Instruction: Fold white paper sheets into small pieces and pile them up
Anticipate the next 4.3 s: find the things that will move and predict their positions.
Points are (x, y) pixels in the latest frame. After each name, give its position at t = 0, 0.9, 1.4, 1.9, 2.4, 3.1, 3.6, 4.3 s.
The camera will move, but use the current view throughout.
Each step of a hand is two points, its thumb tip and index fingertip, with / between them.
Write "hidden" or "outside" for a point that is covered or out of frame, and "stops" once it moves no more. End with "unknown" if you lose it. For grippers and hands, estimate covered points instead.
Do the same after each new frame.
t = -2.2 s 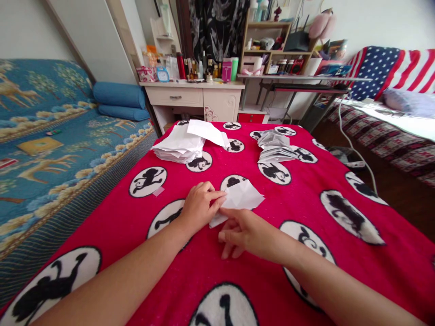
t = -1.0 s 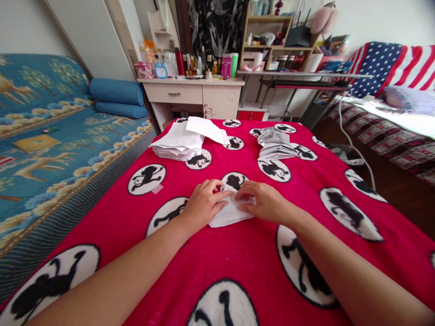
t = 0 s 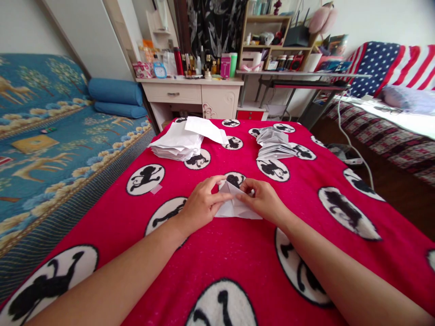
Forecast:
folded white paper sheet: (234, 202) (233, 174) (235, 190) (234, 192) (232, 195) (234, 192) (239, 175) (232, 192)
left hand: (223, 200)/(235, 197) (231, 200)/(231, 180) (220, 192)/(221, 193) (229, 207)/(232, 202) (228, 207)/(232, 202) (228, 208)/(233, 203) (221, 195)/(226, 189) (212, 192)/(220, 195)
right hand: (237, 195)/(242, 195) (237, 185)/(241, 177) (247, 197)/(243, 187) (243, 194)/(241, 182) (243, 195)/(239, 195) (244, 196)/(247, 186) (252, 182)/(251, 185) (252, 197)/(244, 203)

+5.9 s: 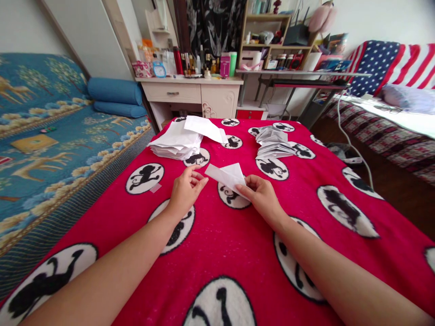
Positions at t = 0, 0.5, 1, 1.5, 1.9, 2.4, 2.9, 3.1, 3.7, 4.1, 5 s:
folded white paper sheet: (228, 177) (228, 172) (221, 168) (225, 164) (226, 165) (228, 163) (227, 163) (228, 167) (231, 176) (226, 180) (224, 172)
left hand: (208, 178)/(202, 166) (225, 175)/(225, 178) (220, 172)/(219, 178) (227, 174)/(227, 175) (229, 175)/(230, 177) (227, 174)/(230, 175) (230, 173)/(231, 171) (230, 174)/(231, 172) (226, 177)/(225, 175) (222, 180)/(220, 173) (217, 175)/(217, 170)
right hand: (236, 185)/(241, 189) (228, 182)/(231, 188) (230, 180)/(233, 182) (229, 180)/(228, 172) (227, 181)/(229, 170) (230, 179)/(229, 170) (231, 178)/(229, 171) (233, 179)/(228, 172) (236, 178)/(234, 176) (233, 181)/(228, 180) (236, 186)/(230, 178)

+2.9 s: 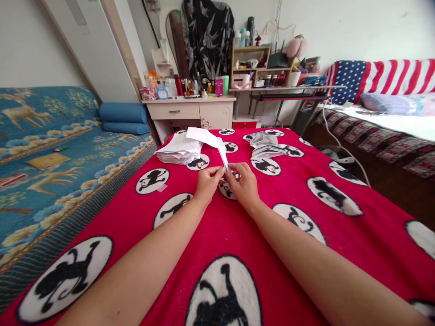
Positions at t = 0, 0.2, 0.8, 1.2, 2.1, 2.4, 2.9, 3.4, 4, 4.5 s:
folded white paper sheet: (224, 160) (225, 164) (229, 172) (225, 176) (222, 167) (225, 166) (228, 180) (228, 180) (227, 181) (226, 184)
left hand: (227, 168)/(228, 168) (228, 169)/(228, 169) (224, 173)/(224, 171) (221, 177)/(220, 171) (216, 171)/(216, 166) (217, 160)/(219, 164) (229, 171)/(227, 176) (226, 171)/(223, 173) (227, 170)/(222, 175) (227, 174)/(218, 177)
right hand: (229, 172)/(226, 167) (231, 173)/(226, 168) (233, 173)/(231, 172) (231, 176)/(226, 175) (232, 177)/(228, 172) (232, 168)/(234, 177) (231, 170)/(231, 173) (224, 178)/(230, 163) (230, 172)/(230, 173) (229, 174)/(229, 175)

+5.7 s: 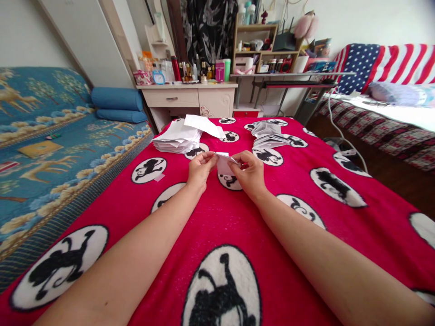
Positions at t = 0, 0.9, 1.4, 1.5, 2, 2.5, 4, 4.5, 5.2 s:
folded white paper sheet: (225, 164) (223, 156) (224, 163) (226, 163) (228, 168) (227, 166) (227, 168) (231, 174) (226, 171)
left hand: (220, 157)/(214, 155) (217, 155)/(215, 151) (216, 152)/(219, 153) (220, 153)/(223, 153) (227, 161)/(225, 150) (225, 165)/(228, 156) (224, 160)/(228, 159) (232, 164)/(235, 163) (227, 161)/(226, 156)
right hand: (231, 163)/(230, 163) (231, 162)/(231, 149) (234, 162)/(233, 157) (235, 162)/(236, 157) (234, 161)/(236, 153) (231, 161)/(235, 154) (233, 160)/(234, 163) (236, 154)/(239, 165) (230, 161)/(233, 161)

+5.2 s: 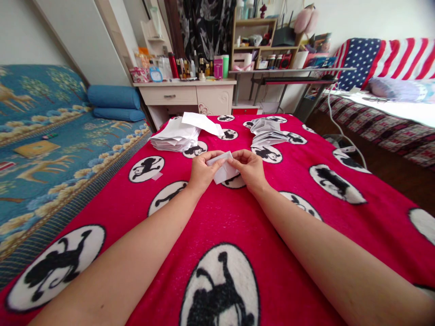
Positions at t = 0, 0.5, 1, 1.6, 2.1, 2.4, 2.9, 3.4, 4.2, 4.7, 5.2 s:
folded white paper sheet: (224, 168) (220, 173) (216, 164) (217, 168) (222, 156) (220, 155) (221, 154) (229, 155) (223, 158) (224, 158) (231, 168)
left hand: (225, 159)/(224, 154) (223, 157)/(222, 158) (219, 157)/(212, 148) (220, 159)/(215, 147) (226, 166)/(225, 156) (223, 165)/(222, 154) (225, 167)/(222, 151) (215, 162)/(217, 163) (223, 161)/(213, 144) (218, 155)/(222, 151) (218, 151)/(224, 154)
right hand: (228, 159)/(231, 158) (225, 158)/(225, 158) (227, 163)/(233, 164) (225, 164)/(226, 159) (232, 157)/(234, 156) (231, 159)/(231, 157) (232, 159)/(232, 156) (233, 159)/(236, 158) (232, 158)/(233, 149) (230, 164)/(227, 155) (237, 161)/(236, 162)

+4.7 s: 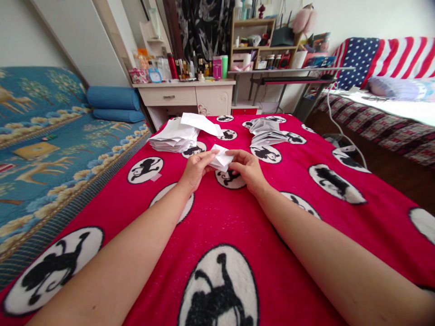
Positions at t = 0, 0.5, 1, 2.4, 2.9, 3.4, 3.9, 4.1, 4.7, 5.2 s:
folded white paper sheet: (222, 158) (230, 168) (222, 164) (225, 167) (225, 169) (224, 170) (225, 169) (225, 169) (227, 170) (229, 166)
left hand: (217, 155)/(221, 151) (216, 152)/(223, 155) (221, 160)/(215, 146) (217, 169)/(216, 164) (216, 168)/(216, 165) (211, 170)/(216, 171) (222, 176)/(216, 172) (223, 176)/(217, 171) (223, 176)/(221, 173) (227, 173)/(225, 172)
right hand: (229, 165)/(226, 155) (236, 161)/(235, 162) (228, 160)/(234, 155) (230, 163)/(231, 160) (232, 168)/(231, 165) (235, 171)/(229, 171) (225, 175)/(232, 161) (226, 172)/(233, 163) (230, 170)/(235, 161) (231, 155)/(233, 153)

